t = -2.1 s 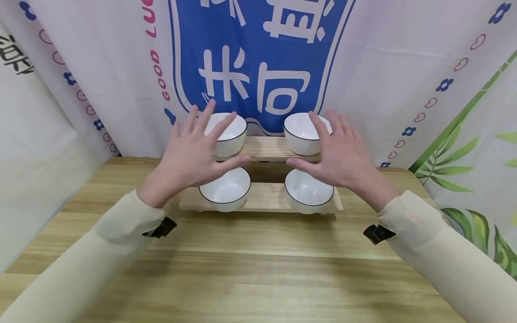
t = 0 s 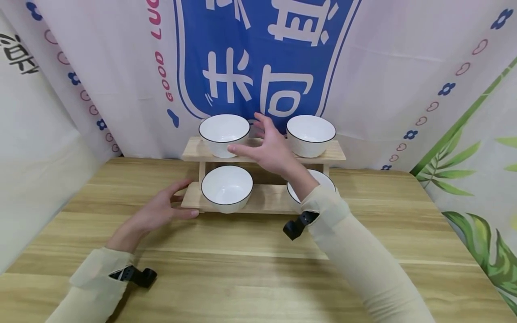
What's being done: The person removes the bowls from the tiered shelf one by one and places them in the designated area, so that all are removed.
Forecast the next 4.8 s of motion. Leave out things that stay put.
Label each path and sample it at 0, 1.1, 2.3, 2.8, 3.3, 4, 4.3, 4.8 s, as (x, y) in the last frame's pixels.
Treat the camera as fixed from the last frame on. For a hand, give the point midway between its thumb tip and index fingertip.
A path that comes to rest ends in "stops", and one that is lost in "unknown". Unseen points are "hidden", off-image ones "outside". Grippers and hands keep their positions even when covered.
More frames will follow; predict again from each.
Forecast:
white bowl with black rim: (312, 188) (312, 188) (312, 188) (310, 190) (307, 196) (285, 212) (274, 224) (257, 239)
right hand: (236, 129) (296, 170) (309, 188) (306, 188) (302, 194) (278, 213) (268, 225) (251, 238)

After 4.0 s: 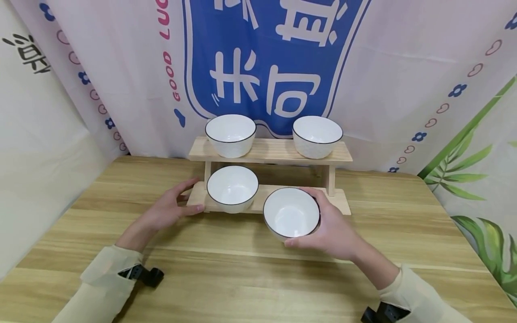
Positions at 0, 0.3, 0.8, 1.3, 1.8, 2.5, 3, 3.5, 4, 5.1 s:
white bowl with black rim: (291, 214) (280, 225) (262, 239) (244, 244) (234, 246) (227, 244) (225, 245) stops
right hand: (284, 214) (273, 225) (256, 239) (240, 243) (230, 245) (224, 244) (221, 244) (222, 246) (229, 239) (249, 205)

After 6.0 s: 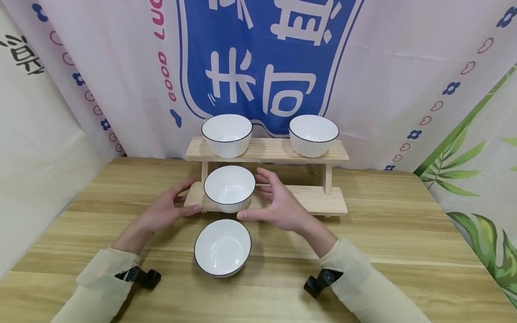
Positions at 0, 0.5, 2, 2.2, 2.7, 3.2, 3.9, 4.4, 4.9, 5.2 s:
white bowl with black rim: (229, 188) (229, 188) (228, 188) (229, 188) (232, 188) (243, 190) (263, 201) (273, 216) (279, 231) (279, 236)
right hand: (242, 189) (237, 188) (226, 184) (225, 183) (228, 184) (240, 186) (260, 198) (268, 214) (274, 229) (275, 234)

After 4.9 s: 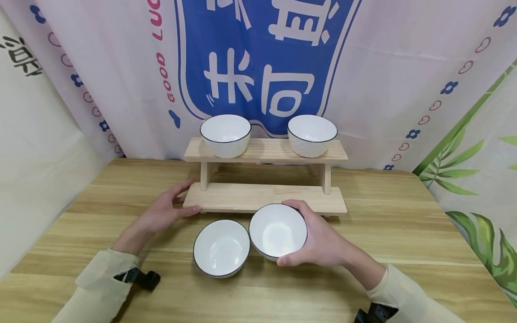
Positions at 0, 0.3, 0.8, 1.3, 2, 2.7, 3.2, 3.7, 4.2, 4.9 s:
white bowl with black rim: (278, 231) (278, 236) (279, 240) (278, 245) (276, 247) stops
right hand: (273, 229) (274, 235) (274, 239) (273, 243) (272, 246) (271, 246) (270, 222) (263, 197) (258, 174) (248, 156)

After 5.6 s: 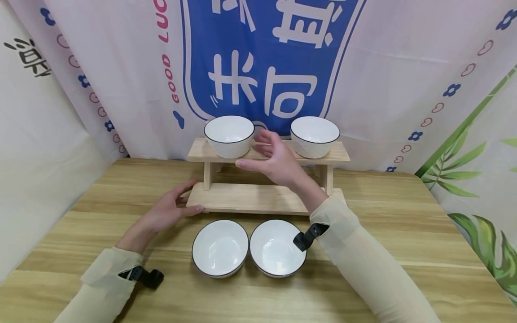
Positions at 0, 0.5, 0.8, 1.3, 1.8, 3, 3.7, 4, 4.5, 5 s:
white bowl with black rim: (315, 137) (315, 137) (315, 137) (315, 137) (315, 137) (315, 137) (313, 137) (313, 137) (320, 142) (333, 178)
right hand: (243, 145) (234, 136) (233, 134) (231, 130) (233, 131) (300, 117) (311, 130) (310, 130) (315, 138) (328, 173)

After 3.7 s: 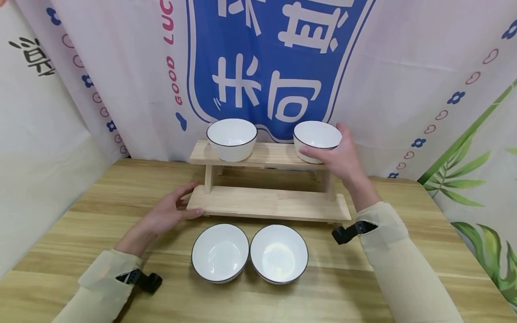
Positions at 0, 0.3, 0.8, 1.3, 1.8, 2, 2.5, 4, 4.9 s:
white bowl with black rim: (317, 141) (316, 142) (323, 147) (337, 183) (348, 226) (349, 238) (343, 253) (336, 259) (336, 259)
right hand: (314, 135) (313, 134) (319, 142) (331, 177) (339, 223) (340, 235) (335, 252) (316, 204) (274, 143)

